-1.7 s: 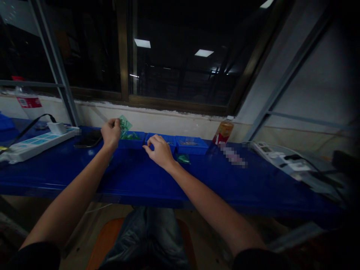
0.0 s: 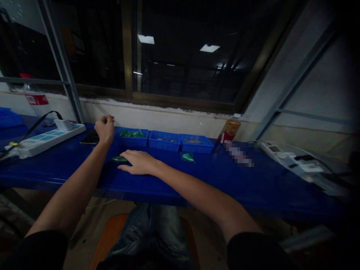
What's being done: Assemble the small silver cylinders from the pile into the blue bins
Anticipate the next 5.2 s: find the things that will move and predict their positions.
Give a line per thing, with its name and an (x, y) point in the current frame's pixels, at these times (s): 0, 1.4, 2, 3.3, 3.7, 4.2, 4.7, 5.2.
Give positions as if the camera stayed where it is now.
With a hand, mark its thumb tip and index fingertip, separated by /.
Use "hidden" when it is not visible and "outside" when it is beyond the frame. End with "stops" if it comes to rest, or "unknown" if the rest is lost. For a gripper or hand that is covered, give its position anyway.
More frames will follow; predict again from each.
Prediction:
small green plastic bag: (119, 158) (158, 136) (160, 137) (162, 133) (164, 131) (163, 133) (159, 133) (164, 132)
left hand: (110, 117)/(114, 118) (160, 135)/(157, 137) (152, 124)/(156, 137) (159, 133)/(160, 132) (161, 134)/(161, 137) (158, 135)/(160, 135) (155, 126)/(160, 136) (159, 135)/(163, 133)
right hand: (119, 168)/(120, 160) (161, 140)/(162, 140) (165, 137)/(163, 135) unknown

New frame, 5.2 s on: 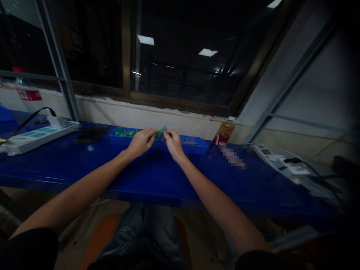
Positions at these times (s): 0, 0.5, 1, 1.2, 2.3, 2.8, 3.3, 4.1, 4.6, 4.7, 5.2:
small green plastic bag: (161, 133) (159, 134) (160, 129) (166, 133) (136, 125) hidden hidden hidden hidden hidden hidden
small green plastic bag: hidden hidden (186, 159) hidden hidden (186, 158) (173, 156) (166, 139) stops
left hand: (155, 135)/(160, 133) (160, 133)/(162, 138) (153, 131)/(157, 129) (158, 138)/(165, 136) (137, 120)/(134, 121) (144, 134)/(139, 134) (161, 133)/(160, 131) (166, 141)/(165, 142) (165, 142)/(164, 143) stops
right hand: (165, 131)/(163, 134) (165, 135)/(163, 132) (158, 134)/(156, 136) (165, 129)/(160, 136) (162, 140)/(160, 139) (177, 161)/(185, 157) (175, 154)/(173, 156) (170, 140)/(168, 137) (167, 137)/(167, 138) (167, 137)/(167, 138) (170, 140)/(168, 139)

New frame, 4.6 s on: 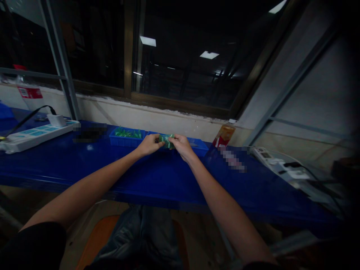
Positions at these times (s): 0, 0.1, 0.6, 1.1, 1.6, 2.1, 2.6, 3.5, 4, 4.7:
small green plastic bag: (166, 141) (165, 141) (166, 140) (166, 137) (162, 139) (164, 137) (162, 137) (164, 136) (163, 137) (161, 135)
left hand: (164, 143)/(163, 144) (164, 143)/(162, 144) (164, 142)/(161, 143) (161, 133)/(158, 139) (161, 138)/(161, 140) (162, 138)/(163, 138) (159, 138)/(161, 135) (160, 137)/(161, 135) (160, 136)/(160, 134) (159, 134)/(157, 133)
right hand: (167, 138)/(167, 139) (167, 138)/(166, 139) (169, 141)/(168, 140) (170, 140)/(168, 137) (170, 145)/(162, 138) (168, 141)/(166, 133) (163, 140)/(162, 139) (163, 140)/(162, 139) (166, 144)/(163, 139) (164, 143)/(159, 136)

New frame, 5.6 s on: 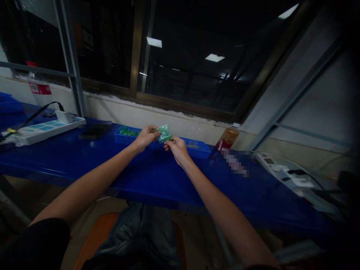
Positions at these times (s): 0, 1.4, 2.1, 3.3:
small green plastic bag: (164, 133) (164, 139) (111, 115) hidden
left hand: (161, 132)/(160, 131) (165, 139)/(164, 135) (114, 115)/(108, 112) (129, 128)/(125, 131)
right hand: (166, 141)/(166, 141) (164, 141)/(167, 143) (168, 138)/(171, 141) (179, 139)/(180, 141)

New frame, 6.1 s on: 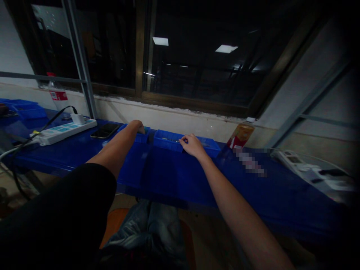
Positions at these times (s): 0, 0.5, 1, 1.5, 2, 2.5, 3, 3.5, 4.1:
bunch of green plastic bags: hidden hidden (136, 110) (147, 147) (152, 159) (153, 163) stops
blue bin of silver cylinders: (168, 142) (168, 142) (168, 142) (168, 142) (168, 142) (168, 142) (170, 139) (169, 135) (168, 133)
right hand: (180, 140)/(180, 142) (180, 140)/(180, 142) (180, 140)/(180, 142) (180, 140)/(181, 142) (180, 140)/(181, 142) (175, 149)/(177, 144) (174, 144)/(175, 144) (172, 142)/(174, 141) unknown

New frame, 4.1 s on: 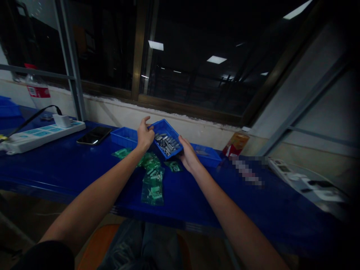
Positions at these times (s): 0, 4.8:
left hand: (152, 128)/(149, 117) (151, 133)/(151, 134)

